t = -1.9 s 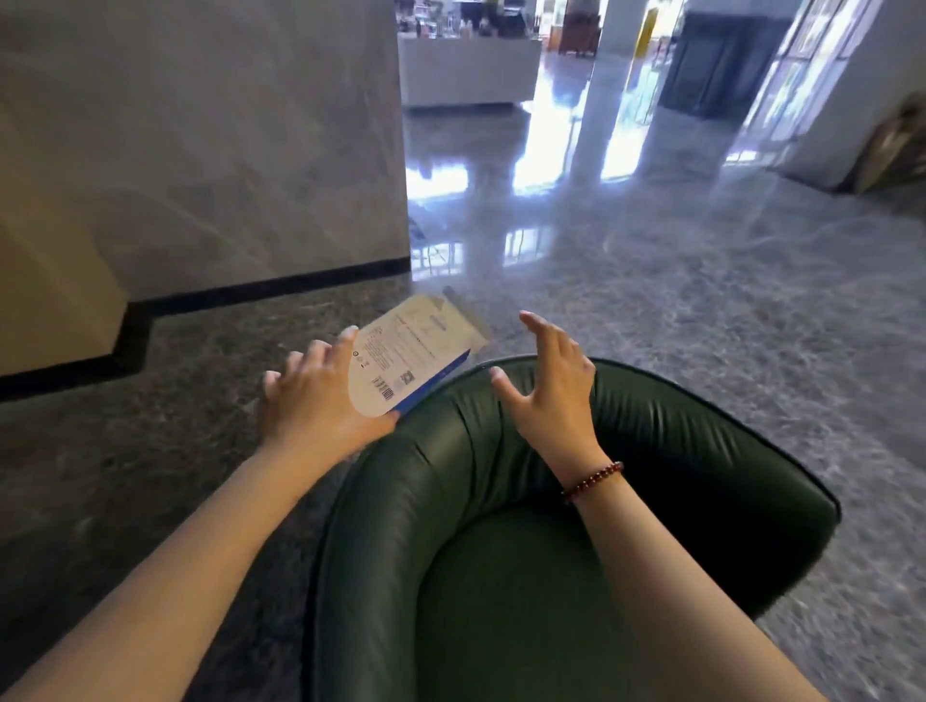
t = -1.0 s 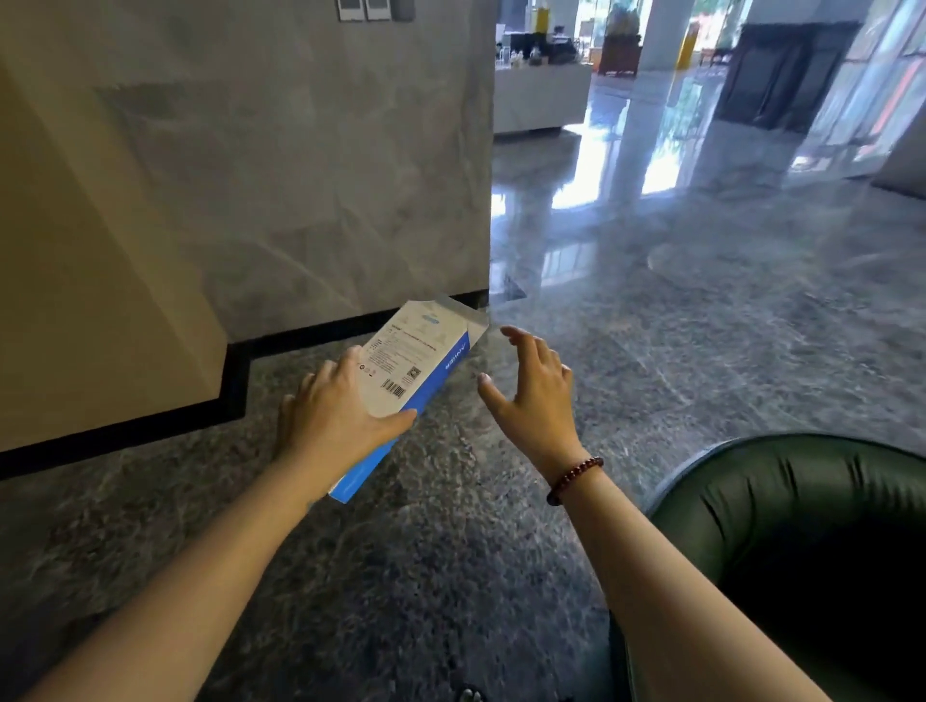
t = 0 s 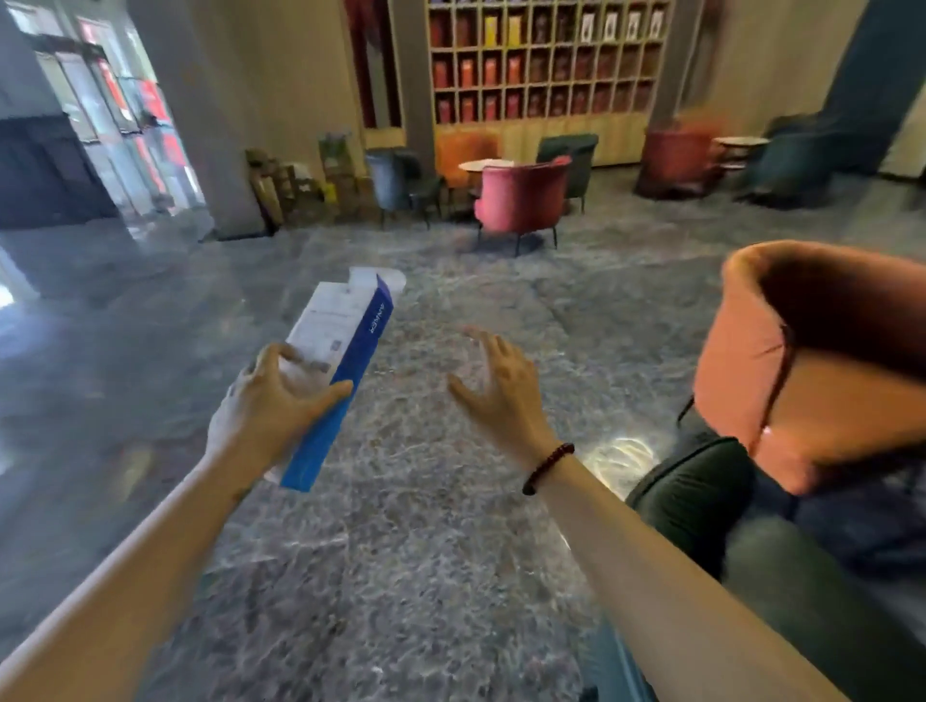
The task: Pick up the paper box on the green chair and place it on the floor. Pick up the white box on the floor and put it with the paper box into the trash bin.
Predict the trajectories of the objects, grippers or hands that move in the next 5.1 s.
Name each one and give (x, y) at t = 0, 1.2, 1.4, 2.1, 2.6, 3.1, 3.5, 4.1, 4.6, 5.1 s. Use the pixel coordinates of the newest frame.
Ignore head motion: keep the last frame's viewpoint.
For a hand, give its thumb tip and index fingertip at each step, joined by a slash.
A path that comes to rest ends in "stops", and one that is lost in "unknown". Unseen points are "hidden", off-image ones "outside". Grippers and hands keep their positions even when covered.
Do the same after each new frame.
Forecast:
blue and white paper box: (328, 369) (624, 175) (658, 177) (760, 150) (836, 149) (921, 142) outside outside outside outside
left hand: (355, 383)/(301, 357) (623, 182)/(619, 163) (657, 183)/(657, 166) (757, 156)/(756, 144) (829, 154)/(839, 144) (912, 146)/(925, 135) outside outside outside outside
right hand: (446, 368)/(467, 326) (651, 197)/(667, 187) (684, 197)/(702, 187) (788, 158)/(804, 148) (850, 158)/(870, 151) outside outside outside outside (911, 376)/(907, 386)

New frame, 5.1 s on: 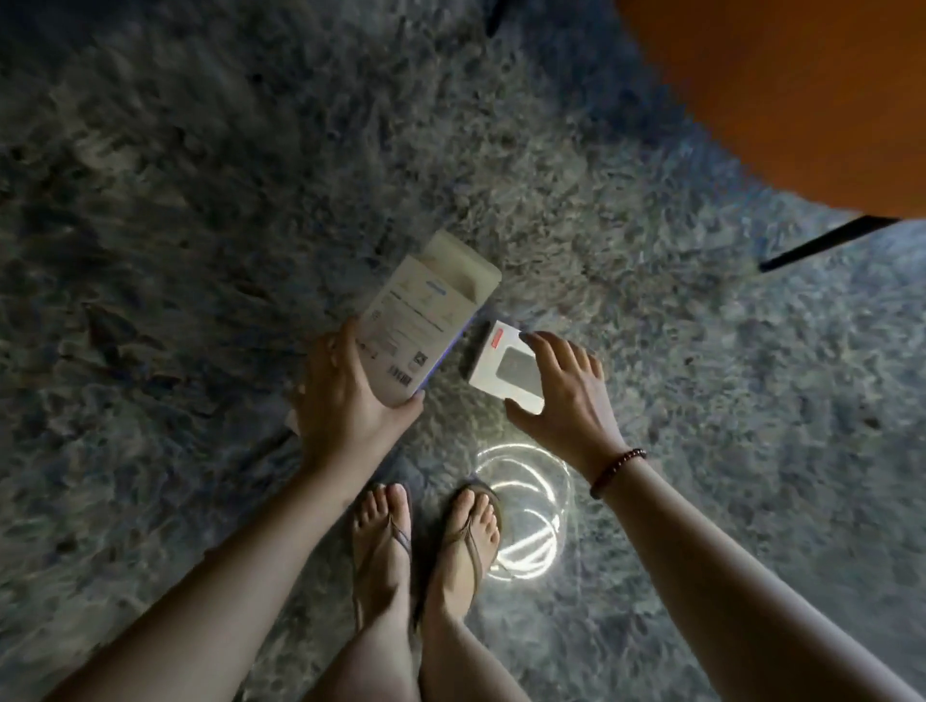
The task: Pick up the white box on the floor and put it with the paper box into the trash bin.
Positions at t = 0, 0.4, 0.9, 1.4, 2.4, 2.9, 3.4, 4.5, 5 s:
blue and white paper box: (402, 342) (428, 336) (373, 197) hidden hidden hidden hidden hidden hidden
white box with gray picture: (518, 371) (527, 371) (594, 293) hidden hidden hidden hidden hidden hidden
left hand: (419, 401)/(352, 326) (438, 378)/(393, 322) (413, 294)/(289, 182) unknown
right hand: (504, 403)/(521, 338) (502, 403)/(503, 332) (544, 364)/(561, 186) unknown

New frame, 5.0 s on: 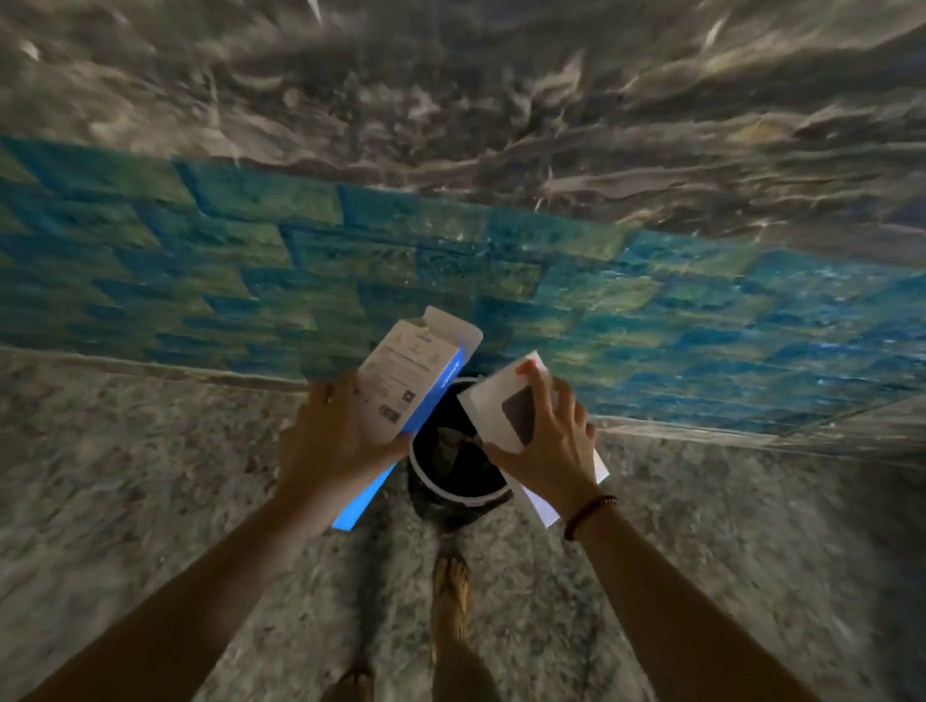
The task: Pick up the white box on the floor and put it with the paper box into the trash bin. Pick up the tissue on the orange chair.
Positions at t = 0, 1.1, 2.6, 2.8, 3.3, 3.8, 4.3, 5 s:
blue and white paper box: (394, 402) (453, 410) hidden hidden hidden hidden hidden hidden
left hand: (412, 435)/(364, 383) (463, 426)/(428, 399) unknown
right hand: (485, 445)/(530, 362) (481, 399)/(498, 361) unknown

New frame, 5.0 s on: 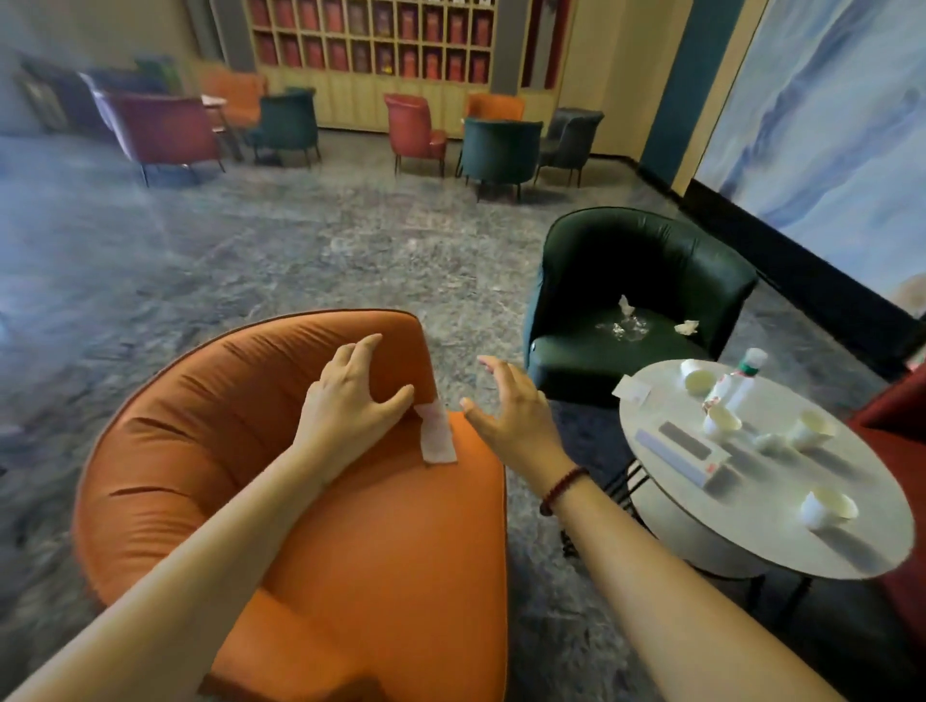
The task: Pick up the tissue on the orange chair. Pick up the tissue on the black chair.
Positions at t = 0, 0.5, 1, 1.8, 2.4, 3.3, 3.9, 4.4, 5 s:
flat white tissue: (435, 433) (435, 433) (435, 433) (430, 433) (418, 373) (647, 421) outside outside outside
left hand: (412, 384)/(378, 328) (416, 332)/(391, 301) (427, 405)/(405, 394) (436, 433)/(410, 420) (414, 381)/(407, 367) (650, 417)/(637, 413) outside outside outside
right hand: (460, 396)/(480, 353) (440, 342)/(449, 318) (445, 414)/(445, 394) (436, 442)/(436, 431) (420, 367)/(423, 363) (658, 425)/(662, 418) outside outside outside

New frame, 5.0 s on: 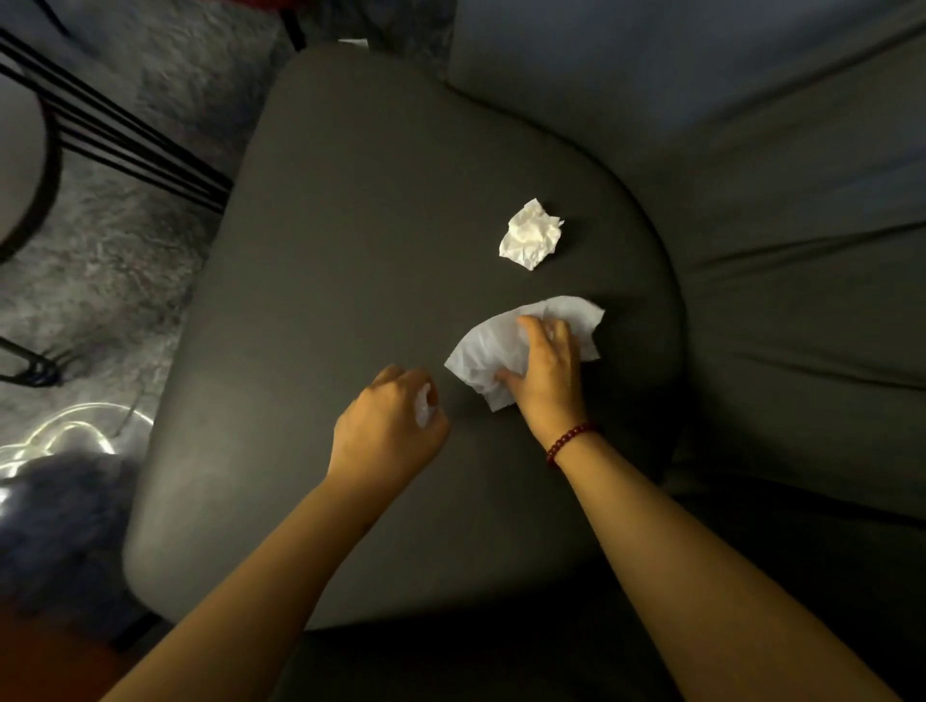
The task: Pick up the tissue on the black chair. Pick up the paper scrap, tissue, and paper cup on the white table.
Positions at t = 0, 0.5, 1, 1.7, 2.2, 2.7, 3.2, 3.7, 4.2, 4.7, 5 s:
flat white tissue sheet: (518, 344) (395, 325) (299, 364) (415, 329) (394, 313) (37, 270) hidden hidden hidden outside outside
crumpled white tissue: (531, 234) (531, 234) (531, 234) (528, 229) (444, 273) (48, 232) hidden hidden hidden hidden hidden
left hand: (434, 405)/(429, 402) (429, 379)/(371, 296) (306, 391)/(268, 385) (412, 327)/(410, 318) (398, 319)/(381, 287) (51, 244)/outside unknown
right hand: (501, 362)/(523, 309) (399, 344)/(391, 315) (398, 329)/(392, 297) (510, 270)/(508, 224) (444, 294)/(436, 283) (21, 262)/outside unknown

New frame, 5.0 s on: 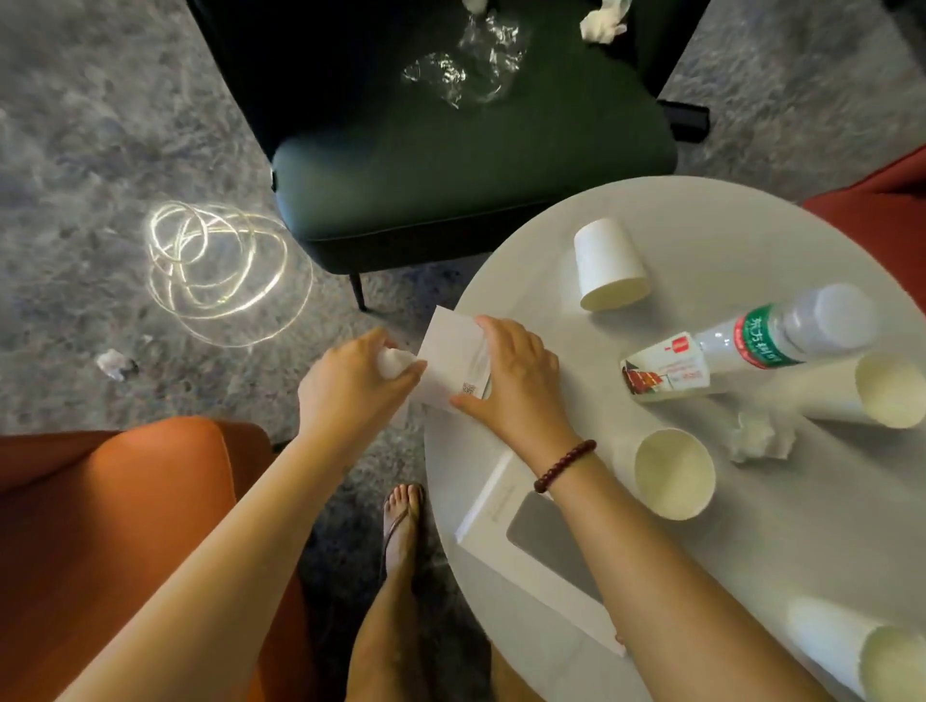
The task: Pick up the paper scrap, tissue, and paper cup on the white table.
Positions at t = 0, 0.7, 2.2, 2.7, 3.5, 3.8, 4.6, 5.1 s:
flat white tissue sheet: (394, 362) (410, 330) (593, 511) (539, 544) (568, 610) (565, 590) hidden hidden
white paper scrap with barcode: (453, 359) (452, 333) (625, 524) (574, 555) (596, 549) (608, 540) (620, 470) (840, 485)
crumpled white tissue ball: (760, 434) (760, 434) (743, 433) (734, 480) (613, 538) (602, 552) (601, 497) (799, 512)
white paper cup: (668, 472) (668, 472) (668, 472) (668, 472) (668, 472) (668, 472) (652, 463) outside
left hand: (422, 354)/(397, 340) (445, 335)/(429, 323) (631, 513)/(623, 473) (578, 547)/(565, 501) (664, 630)/(629, 543) (665, 638)/(611, 515) (611, 500)/(623, 440) (840, 534)/(855, 465)
right hand: (450, 393)/(477, 317) (444, 344)/(476, 276) (743, 465)/(762, 414) (754, 511)/(740, 491) (629, 674)/(656, 589) outside/(690, 682) (615, 479)/(670, 413) outside

